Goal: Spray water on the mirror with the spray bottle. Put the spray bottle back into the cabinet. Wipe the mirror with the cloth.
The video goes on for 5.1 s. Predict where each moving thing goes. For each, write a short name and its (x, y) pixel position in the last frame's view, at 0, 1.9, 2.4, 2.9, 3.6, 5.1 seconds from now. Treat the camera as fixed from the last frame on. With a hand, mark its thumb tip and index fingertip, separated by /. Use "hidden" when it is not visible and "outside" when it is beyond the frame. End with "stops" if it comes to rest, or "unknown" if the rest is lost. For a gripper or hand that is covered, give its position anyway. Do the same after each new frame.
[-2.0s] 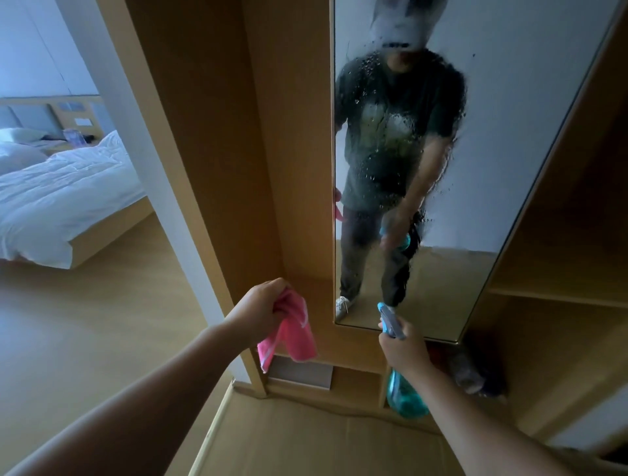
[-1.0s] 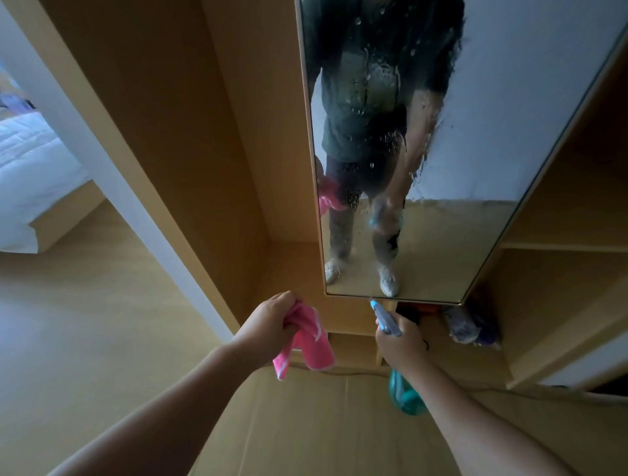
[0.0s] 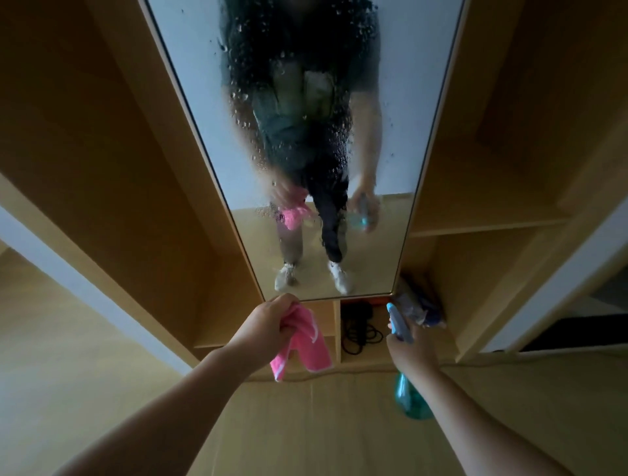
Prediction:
green spray bottle: (409, 376) outside (595, 117) (532, 107) (460, 174) (500, 150)
pink cloth: (302, 342) outside (625, 195) (527, 147) (482, 157) (452, 115)
left hand: (291, 323)/(306, 319) outside outside (556, 119)/(539, 93) (482, 138)/(484, 130) (416, 107)/(383, 63)
right hand: (394, 340)/(388, 325) outside outside (546, 94)/(552, 83) (471, 165)/(471, 161) outside

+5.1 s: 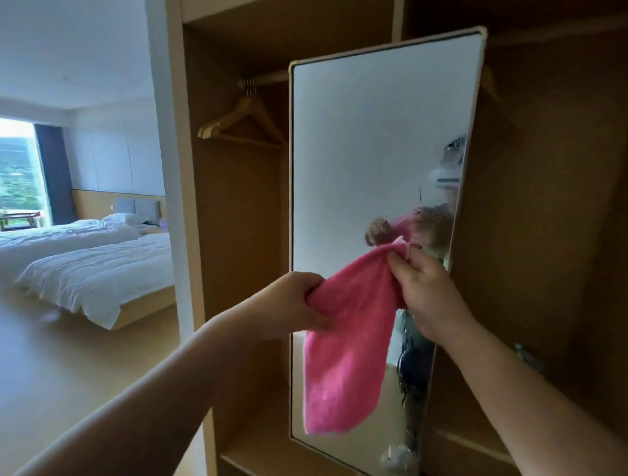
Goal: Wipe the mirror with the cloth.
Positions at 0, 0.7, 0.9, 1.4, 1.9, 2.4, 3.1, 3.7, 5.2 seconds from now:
pink cloth: (351, 334) (331, 295) (333, 275) (320, 255) (372, 199) (425, 149) (432, 120) (447, 91) (427, 153)
left hand: (333, 326)/(331, 307) (302, 282)/(304, 253) (297, 253)/(308, 242) (291, 227)/(296, 228) (338, 204)/(337, 203) (362, 155)/(368, 159) (284, 148)/(285, 137) (289, 156)/(296, 165) (292, 154)/(298, 164)
right hand: (387, 248)/(373, 261) (368, 285)/(357, 253) (368, 262)/(356, 254) (360, 232)/(362, 245) (417, 147)/(413, 151) (427, 98)/(429, 91) (405, 117)/(426, 89) (416, 80)/(435, 46) (402, 147)/(413, 119)

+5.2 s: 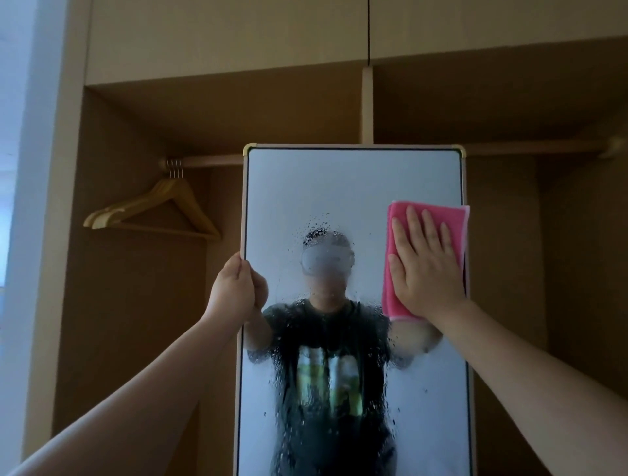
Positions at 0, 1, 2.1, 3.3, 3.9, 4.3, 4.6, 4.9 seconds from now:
pink cloth: (424, 259) (399, 202) (372, 312) (344, 193) (338, 232) (328, 303) (319, 329) (314, 319)
left hand: (240, 257)/(251, 273) (240, 260)/(249, 277) (240, 264)/(251, 274) (241, 267)/(250, 273) (240, 274)/(248, 278) (239, 279)/(247, 284) (239, 279)/(248, 286) (238, 281)/(253, 285)
right hand: (393, 251)/(398, 218) (366, 196)/(375, 165) (341, 309)/(344, 270) (312, 192)/(315, 159) (306, 235)/(311, 199) (296, 302)/(301, 264) (288, 335)/(285, 293) (285, 320)/(278, 281)

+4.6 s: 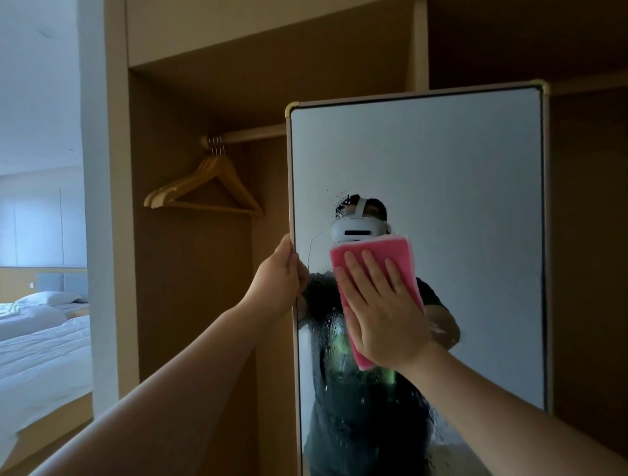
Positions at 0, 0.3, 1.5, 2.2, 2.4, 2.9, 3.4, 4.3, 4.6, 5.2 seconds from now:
pink cloth: (377, 297) (371, 287) (334, 154) (331, 225) (332, 238) (333, 236) (332, 235) (333, 324) (334, 371) (336, 394)
left hand: (293, 250)/(302, 256) (292, 252)/(307, 255) (293, 253)/(306, 246) (295, 258)/(312, 238) (292, 271)/(311, 262) (293, 352)/(308, 334) (295, 378)/(310, 378) (299, 386)/(314, 385) stops
right hand: (344, 303)/(340, 262) (341, 289)/(331, 250) (300, 156)/(299, 123) (300, 232)/(298, 192) (302, 243)/(299, 205) (302, 242)/(300, 205) (299, 238)/(299, 202) (297, 322)/(303, 282) (296, 375)/(305, 331) (305, 399)/(306, 355)

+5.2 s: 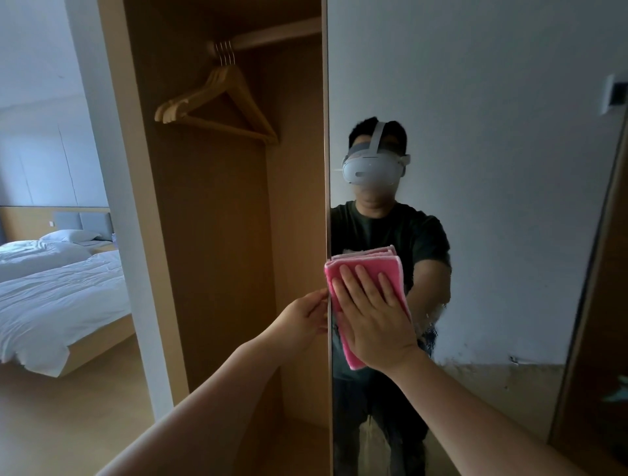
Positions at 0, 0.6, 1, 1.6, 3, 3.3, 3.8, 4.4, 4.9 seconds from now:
pink cloth: (367, 307) (397, 220) (408, 225) (435, 332) (504, 247) (514, 293) (522, 335) (561, 236) (553, 297)
left hand: (331, 300)/(344, 296) (329, 294)/(338, 303) (328, 293)/(338, 302) (327, 292)/(337, 298) (327, 293)/(336, 307) stops
right hand: (336, 313)/(337, 272) (365, 223)/(363, 181) (375, 229)/(375, 187) (403, 333)/(402, 294) (463, 240)/(476, 198) (479, 285)/(495, 246) (486, 323)/(504, 286) (517, 225)/(540, 184) (517, 284)/(541, 248)

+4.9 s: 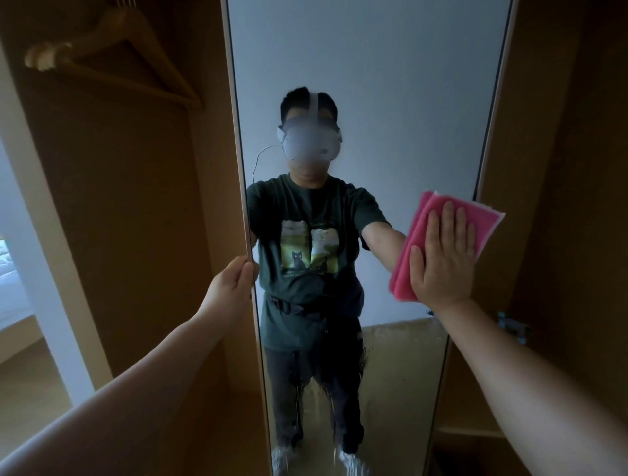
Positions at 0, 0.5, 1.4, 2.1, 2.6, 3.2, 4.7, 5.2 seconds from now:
pink cloth: (443, 248) (436, 284) (437, 284) (433, 288) (432, 318) (421, 382) (391, 337) (374, 397)
left hand: (248, 263)/(259, 276) (247, 262)/(262, 270) (251, 318)/(268, 322) (258, 371)/(273, 382) (258, 378)/(267, 383) stops
right hand: (416, 239)/(435, 208) (411, 277)/(432, 245) (406, 276)/(427, 244) (407, 286)/(427, 253) (407, 318)/(421, 282) (398, 380)/(407, 349) (366, 342)/(371, 305) (351, 397)/(354, 367)

